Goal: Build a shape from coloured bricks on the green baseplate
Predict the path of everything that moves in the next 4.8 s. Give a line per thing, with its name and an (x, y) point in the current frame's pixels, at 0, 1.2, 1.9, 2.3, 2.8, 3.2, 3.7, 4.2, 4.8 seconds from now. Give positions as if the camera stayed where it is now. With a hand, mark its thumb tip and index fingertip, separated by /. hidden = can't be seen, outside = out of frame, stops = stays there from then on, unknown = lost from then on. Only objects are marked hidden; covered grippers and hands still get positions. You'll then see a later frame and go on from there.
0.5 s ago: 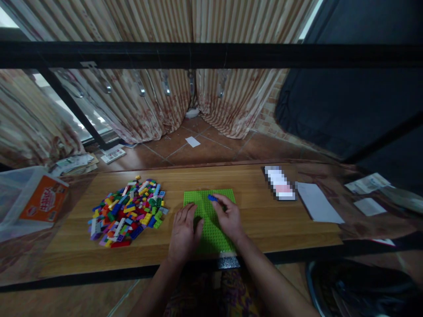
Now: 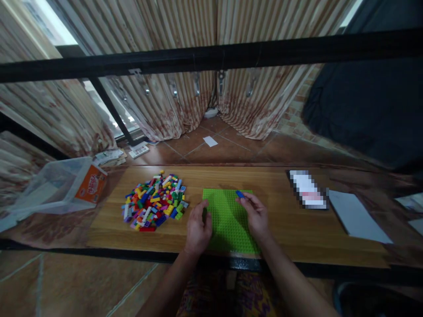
blue brick: (240, 195) (232, 201) (194, 208) (189, 209) stops
blue and yellow brick piece: hidden hidden hidden hidden (179, 221) (179, 235) (172, 229) (166, 224) (166, 224)
left hand: (209, 214)/(209, 204) (145, 203)/(145, 196) (156, 202)/(157, 199) (150, 201)/(152, 200) (179, 223)/(185, 224) (180, 234)/(185, 239) (169, 228)/(167, 220) (136, 228)/(134, 219) (143, 227)/(146, 219)
right hand: (242, 199)/(241, 195) (233, 205)/(234, 200) (195, 208)/(193, 208) (188, 206)/(185, 206) (183, 220)/(182, 221) (187, 231)/(187, 233) (186, 219)/(182, 221) (185, 217)/(182, 215) (170, 225)/(167, 222)

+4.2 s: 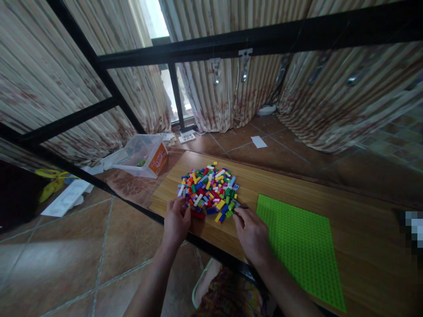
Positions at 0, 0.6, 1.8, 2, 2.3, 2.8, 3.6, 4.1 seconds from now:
small purple brick: hidden hidden hidden (214, 215) (231, 222) (231, 227) (229, 221) (226, 217)
left hand: (189, 207)/(187, 199) (202, 211)/(202, 203) (192, 213)/(186, 208) (218, 227)/(210, 215) (235, 231)/(232, 221) (242, 232)/(239, 235) (232, 221)/(229, 223) (232, 220)/(231, 223)
right hand: (236, 215)/(233, 212) (227, 219)/(223, 215) (228, 225)/(223, 221) (223, 222)/(219, 217) (240, 226)/(233, 222) (243, 231)/(236, 228) (246, 215)/(240, 211) (239, 221)/(237, 215)

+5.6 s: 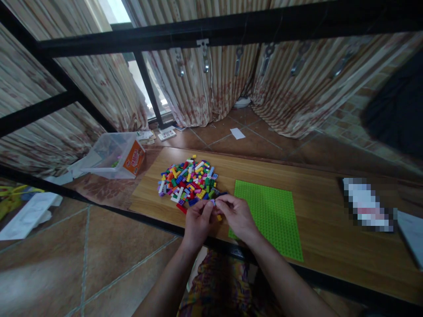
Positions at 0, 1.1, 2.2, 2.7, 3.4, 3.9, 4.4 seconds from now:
left hand: (215, 201)/(217, 210) (197, 216)/(198, 212) (227, 210)/(230, 207) (231, 213)/(233, 208) (224, 215)/(224, 209) (180, 212)/(178, 205) (184, 208)/(182, 200)
right hand: (215, 201)/(212, 204) (225, 213)/(222, 217) (233, 207)/(228, 204) (235, 210)/(233, 205) (226, 211)/(224, 207) (219, 198)/(217, 197) (227, 208)/(222, 207)

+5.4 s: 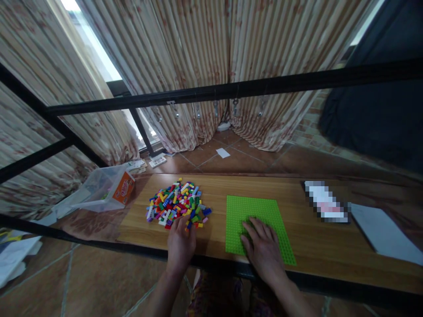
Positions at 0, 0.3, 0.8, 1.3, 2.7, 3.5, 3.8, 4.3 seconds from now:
left hand: (193, 226)/(192, 216) (186, 226)/(186, 216) (186, 214)/(185, 211) (234, 214)/(237, 212) (230, 215)/(237, 205) (240, 210)/(244, 212) stops
right hand: (244, 237)/(243, 224) (245, 236)/(243, 225) (246, 234)/(243, 223) (263, 226)/(256, 218) (249, 214)/(245, 210) stops

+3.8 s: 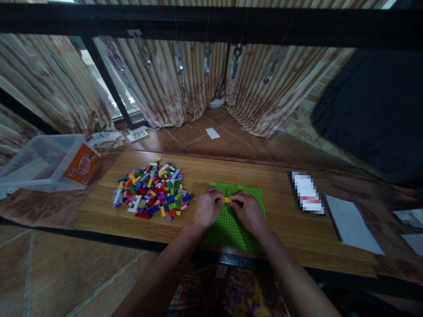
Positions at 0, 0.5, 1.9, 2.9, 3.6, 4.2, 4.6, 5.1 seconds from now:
blue brick: (187, 197) (187, 197) (187, 197) (187, 197) (187, 201) (192, 203) (210, 213) (233, 231)
left hand: (222, 199)/(227, 202) (220, 198)/(226, 202) (199, 194)/(206, 192) (163, 234)/(169, 225) (139, 224)/(144, 218) (142, 215)/(142, 210) (141, 211)/(137, 203) (224, 223)/(222, 219)
right hand: (231, 202)/(227, 200) (230, 202)/(226, 201) (224, 200)/(221, 200) (223, 202)/(220, 199) (185, 205)/(181, 202) (187, 207)/(186, 203) (213, 212)/(208, 207) (219, 229)/(218, 220)

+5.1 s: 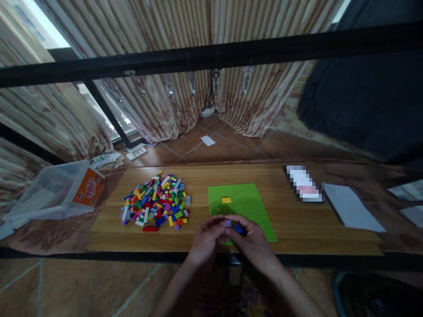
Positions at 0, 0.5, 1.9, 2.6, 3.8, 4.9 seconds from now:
blue brick: (239, 229) (242, 201) (243, 200) (249, 199) (237, 198) hidden
lilac square brick: (228, 224) (235, 199) hidden (233, 199) stops
left hand: (228, 223)/(226, 219) (218, 209)/(221, 199) (225, 214)/(231, 201) (224, 215)/(231, 199) (220, 210)/(222, 195) (227, 215)/(236, 199)
right hand: (225, 229)/(223, 221) (235, 203)/(232, 200) (234, 201)/(230, 199) (248, 193)/(242, 193) (239, 198)/(236, 199) (240, 199)/(237, 197)

